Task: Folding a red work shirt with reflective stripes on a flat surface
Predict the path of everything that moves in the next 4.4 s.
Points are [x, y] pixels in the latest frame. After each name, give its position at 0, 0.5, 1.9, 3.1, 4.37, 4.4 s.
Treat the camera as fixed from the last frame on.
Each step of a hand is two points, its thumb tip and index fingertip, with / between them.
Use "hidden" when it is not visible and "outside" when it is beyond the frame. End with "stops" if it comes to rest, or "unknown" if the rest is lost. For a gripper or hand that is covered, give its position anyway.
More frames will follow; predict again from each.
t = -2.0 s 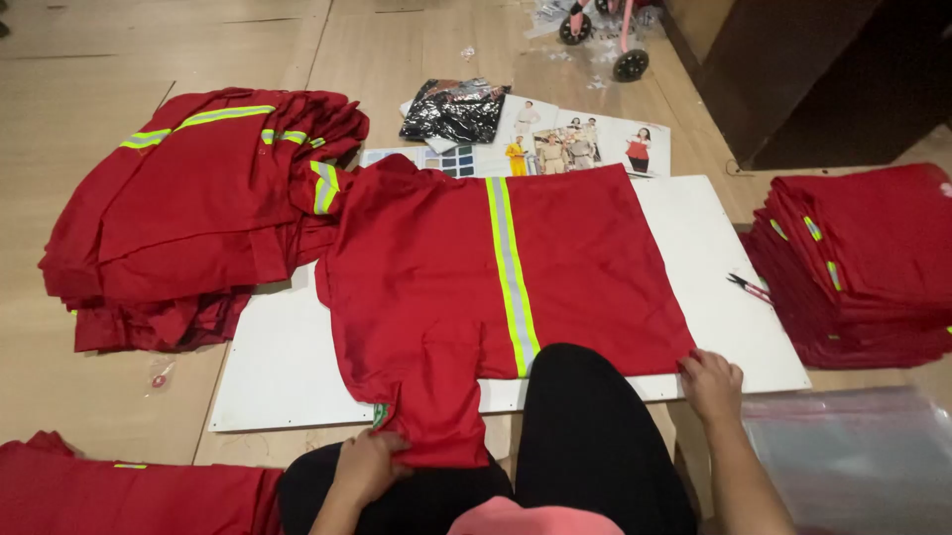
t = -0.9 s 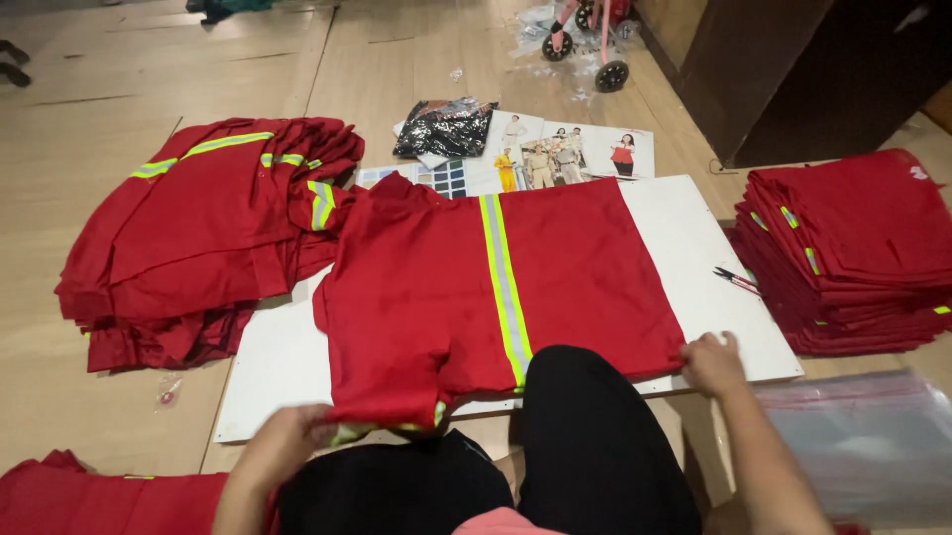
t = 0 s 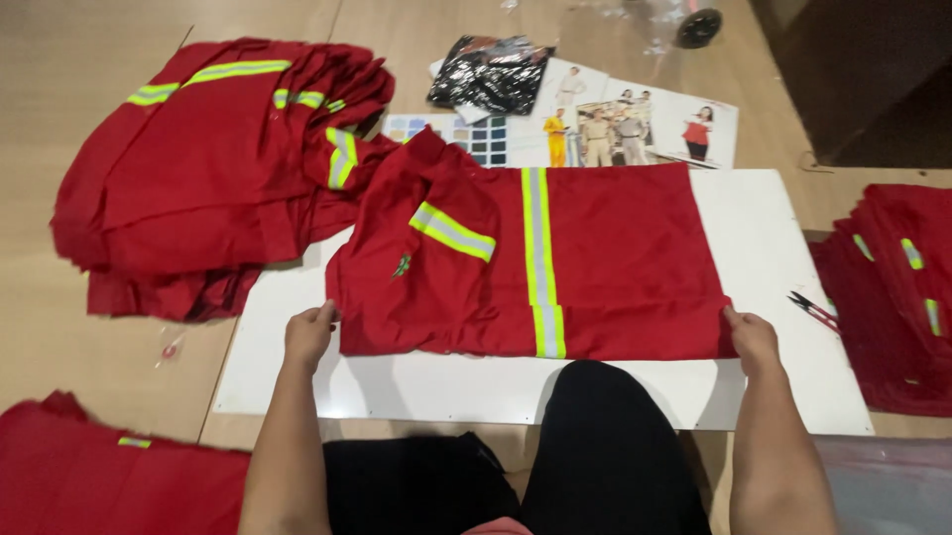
red work shirt with reflective stripes: [524, 265] [522, 262] [524, 276] [523, 289] [512, 296] [512, 297]
left hand: [333, 301]/[337, 313] [358, 309]/[355, 313] [351, 341]/[350, 351] [306, 355]/[313, 368] [435, 354]/[436, 322] [438, 354]/[434, 314]
right hand: [724, 302]/[729, 315] [734, 303]/[732, 315] [652, 301]/[656, 301] [675, 354]/[708, 335] [511, 335]/[508, 300] [498, 340]/[490, 302]

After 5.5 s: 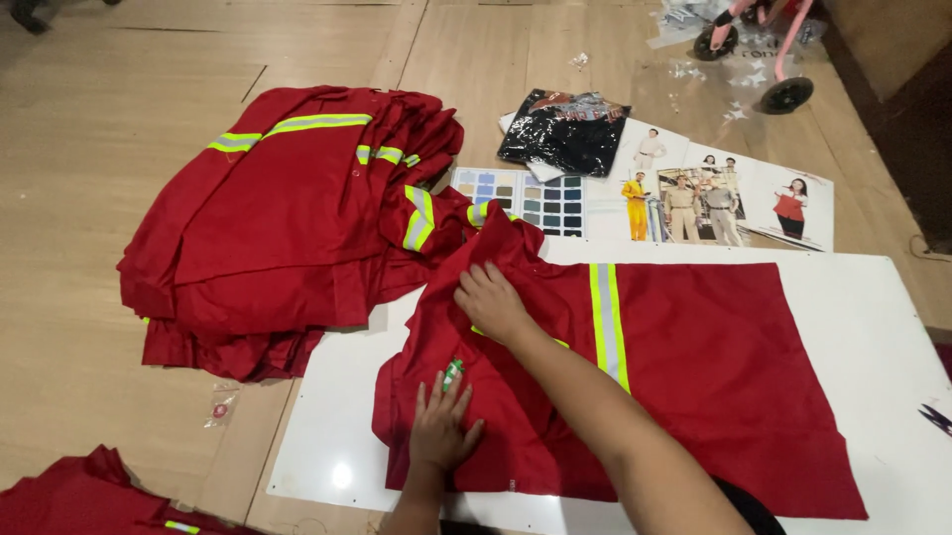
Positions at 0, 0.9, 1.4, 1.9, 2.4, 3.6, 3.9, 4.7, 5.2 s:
left hand: [484, 421]/[471, 386] [440, 424]/[444, 413] [427, 418]/[434, 408] [432, 426]/[435, 415] [431, 428]/[433, 421] [432, 435]/[434, 427] stops
right hand: [464, 298]/[461, 293] [750, 438]/[764, 444] [819, 420]/[838, 420] [795, 433]/[804, 465] [788, 456]/[800, 463] [783, 453]/[791, 459] [753, 436]/[775, 452] [745, 446]/[751, 454] [794, 436]/[829, 425]

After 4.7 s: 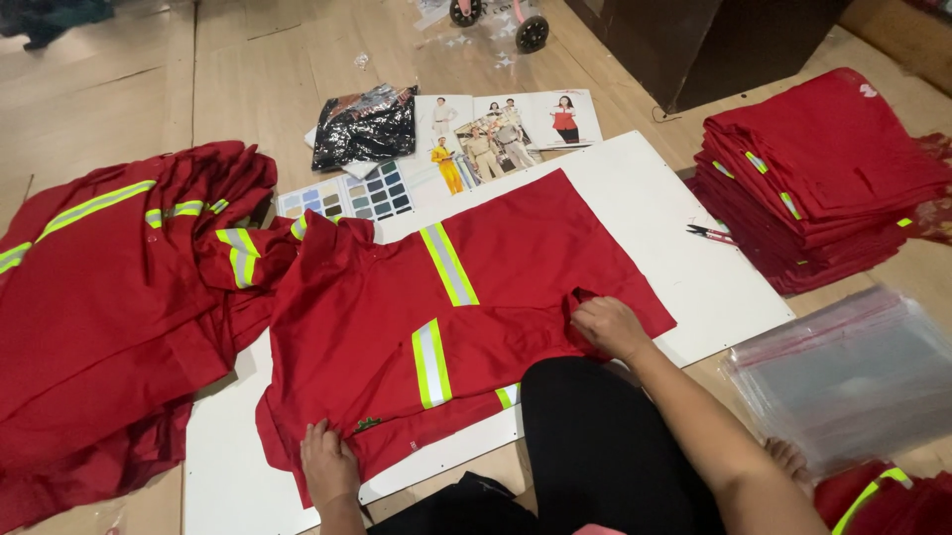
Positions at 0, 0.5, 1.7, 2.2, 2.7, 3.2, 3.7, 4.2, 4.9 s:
red work shirt with reflective stripes: [455, 320] [459, 318] [460, 320] [473, 330] [475, 323] [478, 325] [479, 336] [484, 350] [480, 352]
left hand: [337, 444]/[337, 437] [340, 441]/[339, 436] [491, 358]/[468, 329] [510, 372]/[477, 338] [371, 326]/[339, 309] [305, 303]/[279, 286] [313, 331]/[307, 327] [319, 392]/[324, 380] [428, 318]/[424, 301]
right hand: [572, 318]/[579, 321] [608, 294]/[628, 274] [549, 342]/[540, 309] [592, 341]/[567, 315] [509, 294]/[503, 268] [517, 206]/[504, 199] [554, 227]/[557, 226] [597, 263]/[593, 261] [438, 337]/[434, 304]

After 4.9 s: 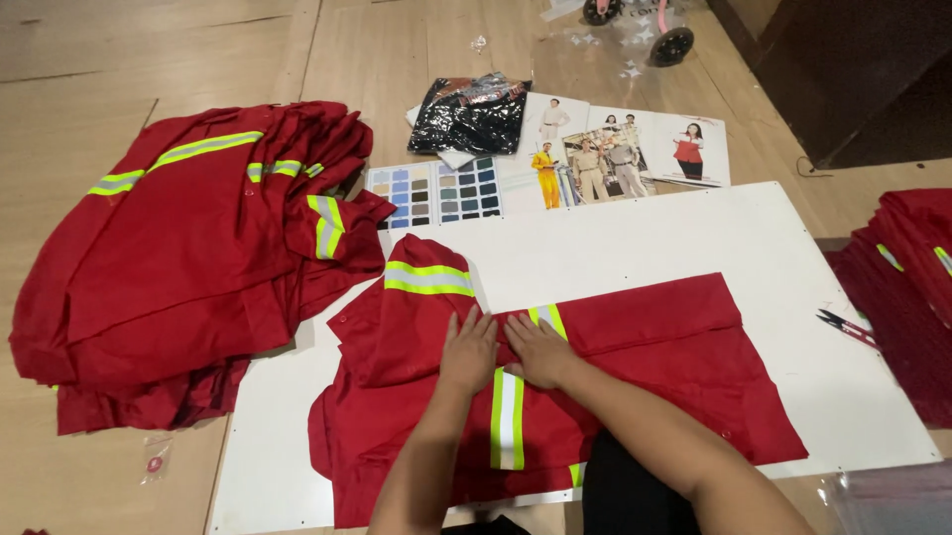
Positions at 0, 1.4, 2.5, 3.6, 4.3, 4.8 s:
left hand: [497, 344]/[496, 323] [447, 389]/[457, 356] [351, 336]/[356, 361] [344, 327]/[344, 338] [347, 333]/[345, 337] [341, 336]/[347, 338]
right hand: [504, 368]/[506, 329] [708, 332]/[706, 319] [727, 348]/[720, 331] [733, 323]/[725, 338] [422, 265]/[428, 265] [484, 406]/[479, 409]

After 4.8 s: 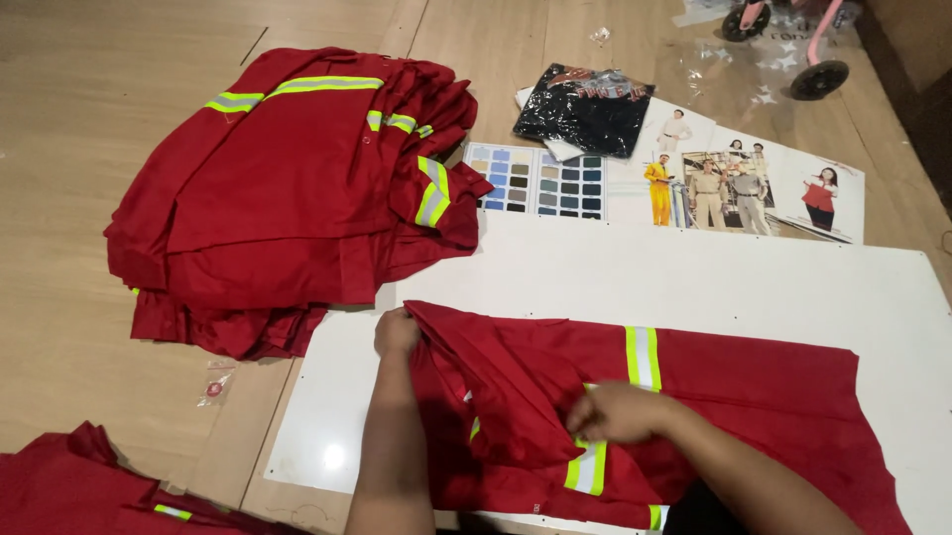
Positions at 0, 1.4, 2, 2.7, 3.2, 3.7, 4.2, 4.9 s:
red work shirt with reflective stripes: [625, 419] [637, 443] [633, 427] [635, 424] [635, 431] [634, 431] [635, 450] [650, 481]
left hand: [419, 316]/[422, 319] [493, 396]/[435, 390] [457, 384]/[450, 393] [470, 391]/[469, 392] [467, 402]/[456, 408] [460, 398]/[447, 402] [473, 423]/[448, 422] [484, 458]/[474, 453]
right hand: [581, 435]/[570, 435] outside [536, 433]/[541, 414] [491, 381]/[489, 381] [506, 405]/[500, 387] [553, 424]/[564, 415] outside/[546, 504] outside

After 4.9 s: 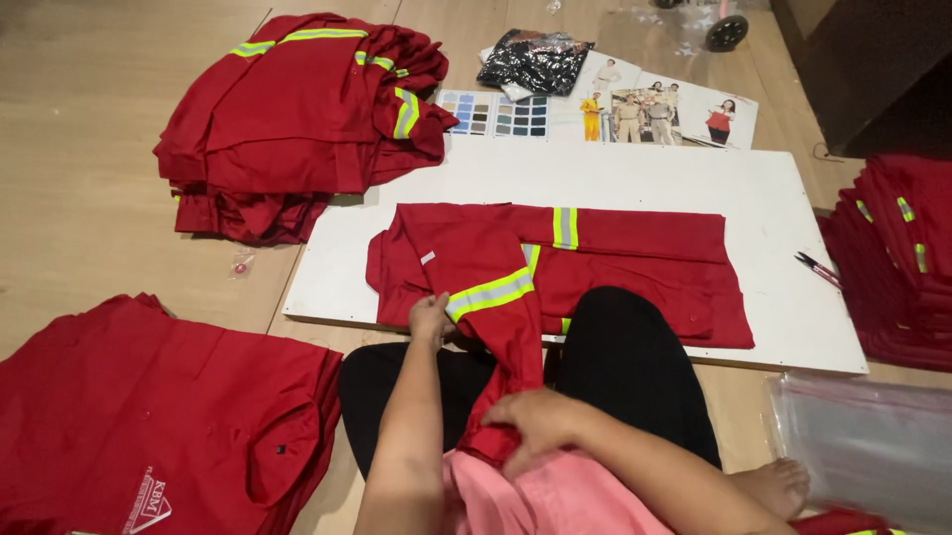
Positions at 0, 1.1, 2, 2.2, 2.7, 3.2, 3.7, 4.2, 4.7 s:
red work shirt with reflective stripes: [555, 273] [556, 276] [569, 319] [572, 328] [566, 310] [571, 317] [564, 306] [564, 312] [561, 314]
left hand: [447, 292]/[440, 295] [443, 290]/[432, 291] [553, 531]/outside outside/[573, 489] [516, 515]/[550, 465] [546, 440]/[537, 445] [544, 425]/[552, 401] [554, 449]/[553, 441] [553, 436]/[537, 432]
right hand: [508, 477]/[480, 421] [570, 454]/[570, 448] [583, 487]/[589, 487] [586, 488]/[579, 487] [591, 501]/[576, 486] [552, 530]/[538, 421] [568, 419]/[568, 407] [563, 436]/[571, 415] [548, 463]/[555, 412]

